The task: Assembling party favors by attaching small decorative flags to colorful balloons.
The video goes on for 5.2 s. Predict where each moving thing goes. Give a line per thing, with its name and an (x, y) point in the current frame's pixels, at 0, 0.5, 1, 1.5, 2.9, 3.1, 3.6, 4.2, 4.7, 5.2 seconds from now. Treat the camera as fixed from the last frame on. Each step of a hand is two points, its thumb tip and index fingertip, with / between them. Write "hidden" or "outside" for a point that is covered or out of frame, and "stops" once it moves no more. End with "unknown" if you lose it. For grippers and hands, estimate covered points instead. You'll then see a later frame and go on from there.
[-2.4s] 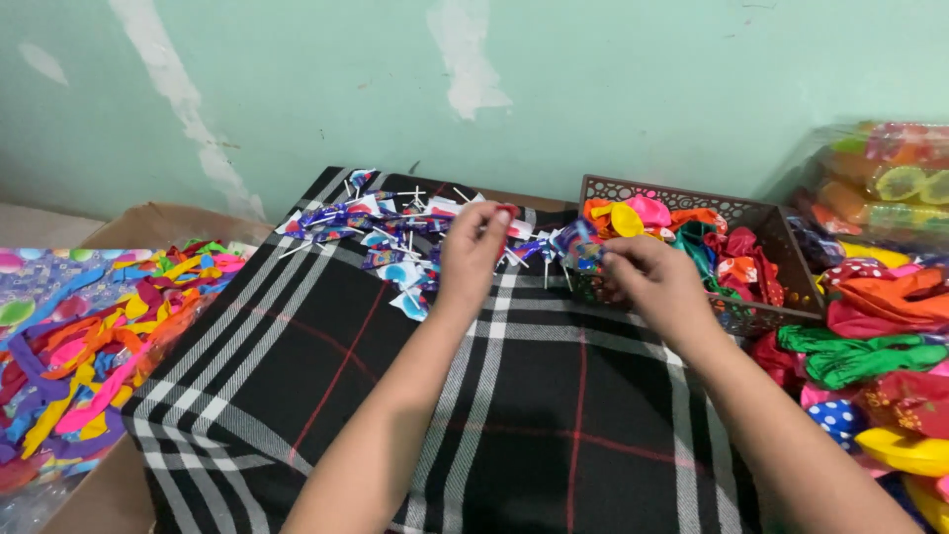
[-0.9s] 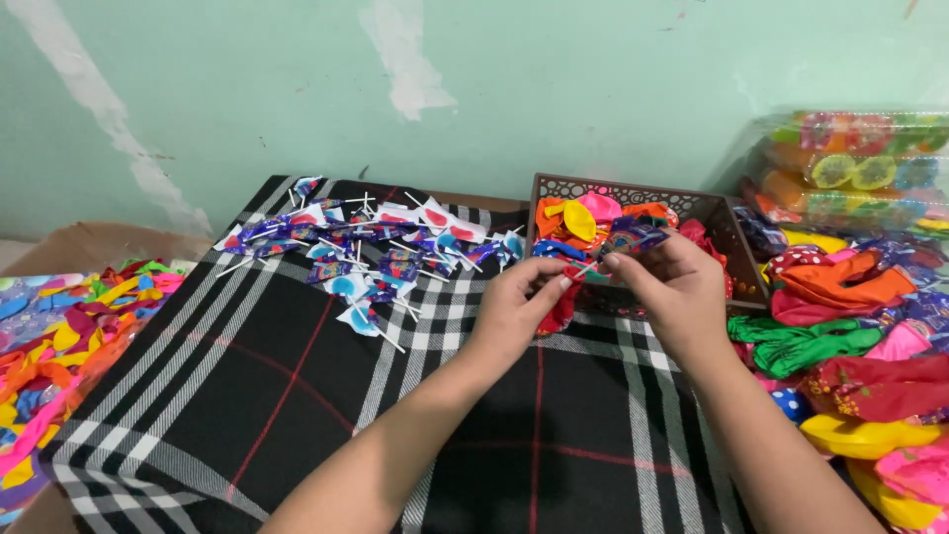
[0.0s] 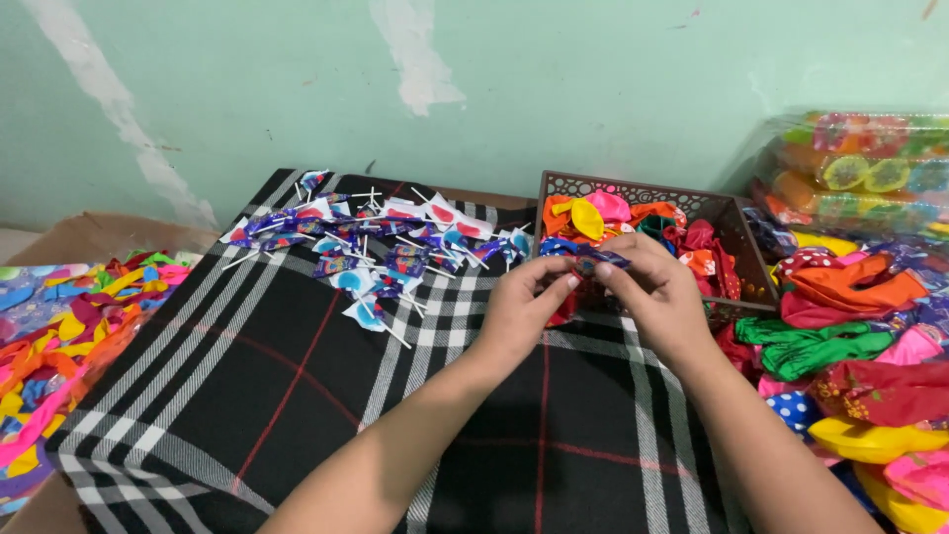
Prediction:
red printed balloon: (564, 309) (555, 309) (562, 327) (561, 327) (567, 331) (566, 323) (569, 289) (584, 281) (583, 279) (800, 361)
purple-wrapped flag-like lollipop: (596, 258) (575, 241) (589, 248) (591, 247) (591, 263) (593, 260) (601, 262) (604, 262) (617, 251) (873, 303)
left hand: (575, 279)/(580, 262) (557, 261)/(561, 251) (573, 273)/(577, 266) (576, 272)/(578, 263) (571, 274)/(578, 258) (583, 281)/(587, 289) (588, 295)/(583, 286) (583, 287)/(588, 288) (592, 293)/(585, 305) (729, 408)/(723, 353)
right hand: (592, 269)/(593, 276) (592, 265)/(592, 260) (590, 273)/(593, 271) (599, 271)/(602, 276) (604, 271)/(609, 279) (609, 265)/(613, 270) (591, 270)/(596, 255) (609, 255)/(612, 231) (602, 257)/(604, 233) (843, 313)/(855, 271)

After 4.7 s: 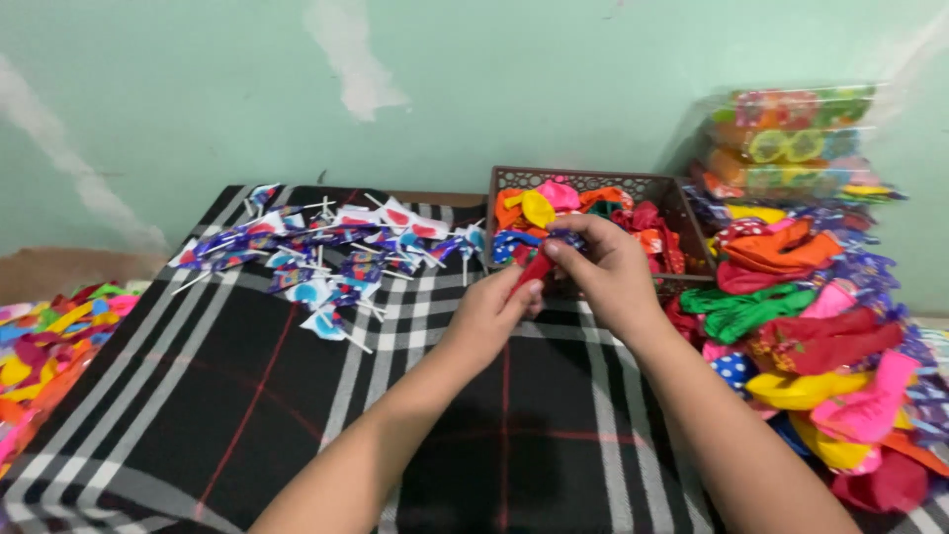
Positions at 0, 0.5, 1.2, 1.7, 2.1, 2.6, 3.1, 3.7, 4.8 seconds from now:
red printed balloon: (532, 271) (727, 331) (875, 474) (874, 469) (874, 469) (874, 469) (874, 469) (874, 469) hidden
purple-wrapped flag-like lollipop: (565, 242) (792, 271) (916, 404) hidden hidden hidden hidden hidden hidden
blue polka-dot balloon: (507, 245) (507, 245) (507, 245) (507, 245) (507, 245) (507, 245) (507, 245) (507, 245) (543, 255)
purple-wrapped flag-like lollipop: hidden hidden hidden hidden hidden hidden (459, 201) (579, 173) (567, 223)
left hand: (543, 284)/(540, 296) (672, 381)/(666, 330) (592, 371)/(601, 360) (578, 345)/(588, 338) (322, 238)/(329, 235) (308, 260)/(320, 255) (466, 216)/(464, 211) (493, 225)/(488, 198) (563, 267)/(556, 261)
right hand: (551, 249)/(551, 226) (767, 283)/(775, 243) (892, 412)/(939, 377) (912, 357)/(923, 351) (501, 305)/(494, 299) (379, 252)/(376, 253) (479, 230)/(472, 216) (574, 197)/(587, 207) (569, 237)/(565, 248)

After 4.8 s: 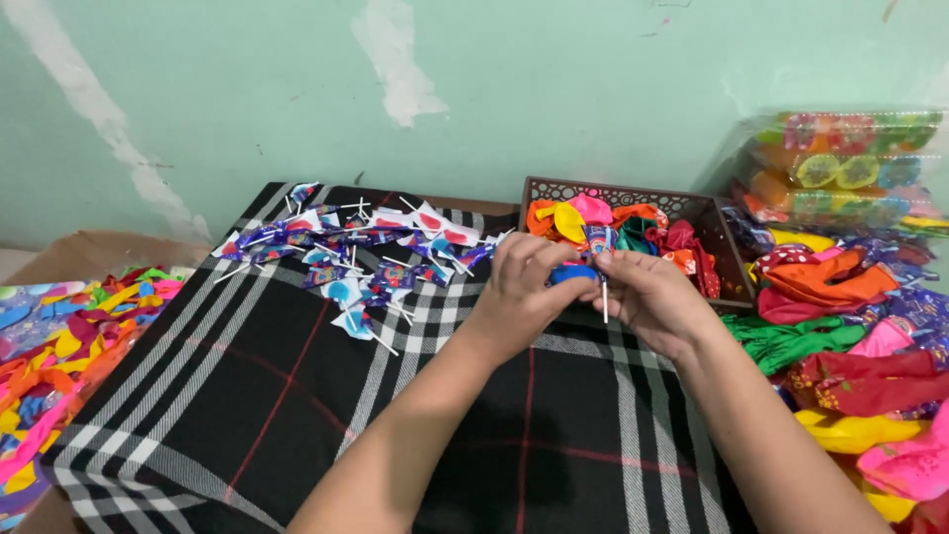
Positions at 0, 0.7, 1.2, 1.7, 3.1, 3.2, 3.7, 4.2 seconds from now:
blue polka-dot balloon: (572, 274) (577, 278) (558, 288) (570, 283) (596, 288) (592, 287) (590, 311) (576, 285)
purple-wrapped flag-like lollipop: (599, 242) (586, 253) (584, 257) (600, 245) (635, 232) (635, 232) (601, 248) (642, 229)
left hand: (593, 289)/(586, 281) (574, 270)/(579, 259) (558, 253)/(536, 224) (574, 268)/(559, 230) (570, 310)/(604, 284) (564, 304)/(601, 286) (597, 308)/(603, 297) (569, 270)/(568, 259)
right hand: (600, 257)/(596, 267) (579, 270)/(574, 271) (574, 273)/(570, 268) (593, 264)/(592, 260) (622, 252)/(622, 248) (621, 249)/(620, 248) (591, 265)/(589, 264) (623, 248)/(623, 240)

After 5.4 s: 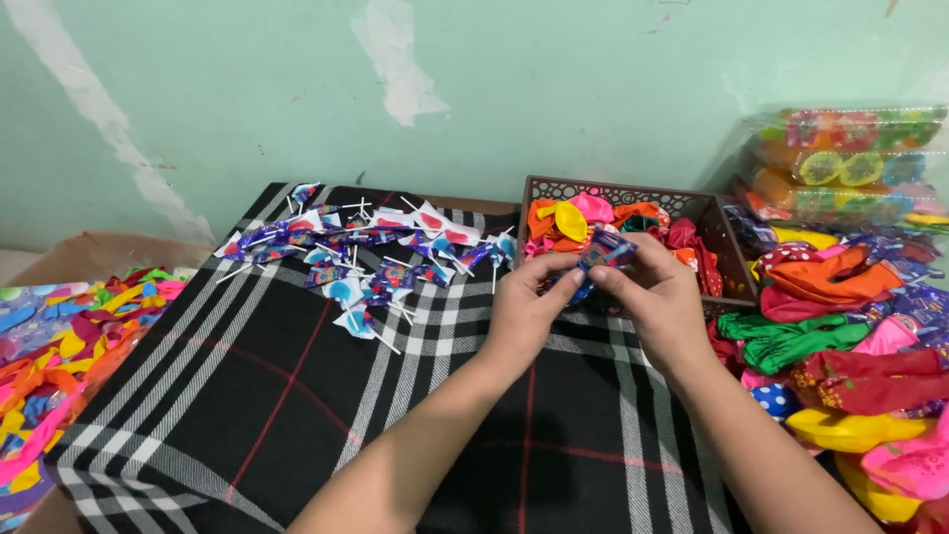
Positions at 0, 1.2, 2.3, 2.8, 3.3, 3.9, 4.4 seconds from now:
blue polka-dot balloon: (575, 286) (579, 330) (571, 330) (597, 306) (790, 391) (878, 431) (899, 437)
purple-wrapped flag-like lollipop: (607, 251) (598, 250) (590, 257) (624, 258) (877, 328) outside hidden
left hand: (580, 275)/(583, 259) (594, 284)/(594, 273) (591, 283)/(591, 267) (604, 298)/(609, 314) (650, 371)/(655, 367) (524, 272)/(537, 270) (374, 230)/(386, 215)
right hand: (591, 273)/(599, 249) (615, 261)/(615, 262) (608, 264)/(610, 269) (622, 261)/(624, 247) (874, 343)/(875, 329) (939, 376)/outside (611, 289)/(605, 280)

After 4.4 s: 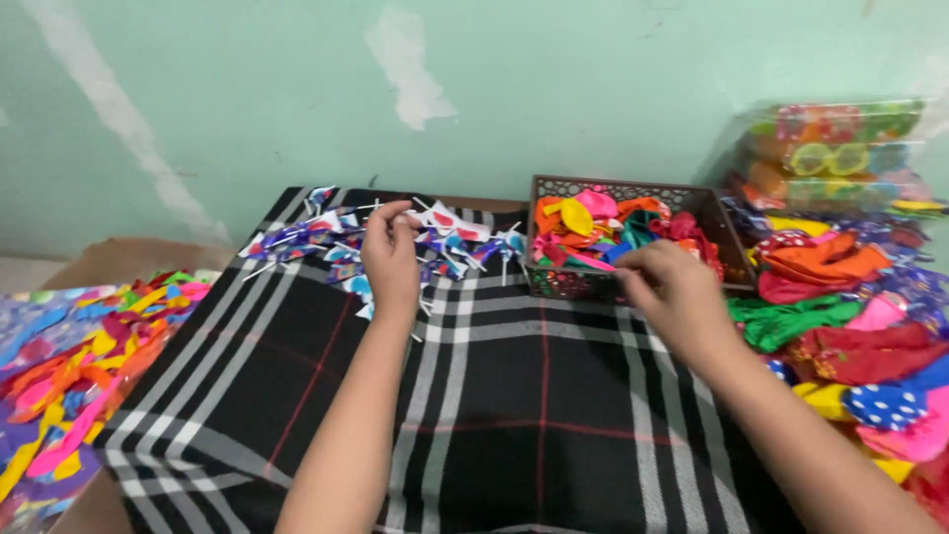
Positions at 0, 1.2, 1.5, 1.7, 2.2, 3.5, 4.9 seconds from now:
purple-wrapped flag-like lollipop: hidden (585, 239) (586, 250) (598, 250) (587, 270) (616, 244) (582, 241)
left hand: (397, 221)/(408, 207) (592, 243)/(587, 235) (590, 256)/(582, 257) (588, 247)/(588, 230) (577, 244)/(588, 246) (575, 243)/(579, 239) (580, 251)/(549, 226)
right hand: (620, 272)/(614, 263) (600, 246)/(600, 237) (595, 247)/(594, 246) (611, 238)/(612, 238) (604, 256)/(598, 255) (636, 233)/(629, 237) (597, 255)/(602, 240)

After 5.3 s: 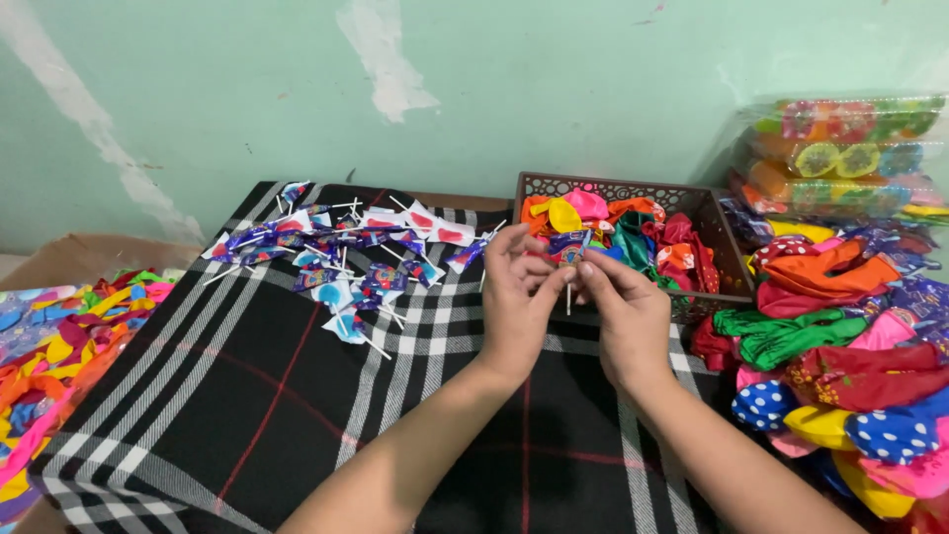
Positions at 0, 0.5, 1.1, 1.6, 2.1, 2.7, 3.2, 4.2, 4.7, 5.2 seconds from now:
yellow balloon: (564, 215) (564, 215) (546, 209) (536, 235) (524, 275) (560, 309) (573, 313) (567, 327) (567, 327) (573, 339)
purple-wrapped flag-like lollipop: (569, 254) (583, 262) (557, 221) (559, 243) (543, 310) (702, 214) (637, 243) (587, 246) (585, 244) (594, 250)
left hand: (570, 272)/(520, 225) (570, 273)/(540, 214) (508, 250)/(503, 218) (522, 230)/(551, 239) (507, 222)/(519, 218) (577, 278)/(577, 266) (587, 283)/(587, 266) (576, 270)/(561, 245) (575, 269)/(560, 247) (591, 282)/(579, 252)
right hand: (587, 268)/(588, 251) (577, 270)/(576, 265) (565, 232)/(571, 231) (557, 261)/(556, 255) (543, 325)/(547, 317) (698, 221)/(694, 216) (626, 262)/(633, 245) (590, 267)/(599, 260) (586, 273)/(585, 268) (607, 266)/(609, 266)

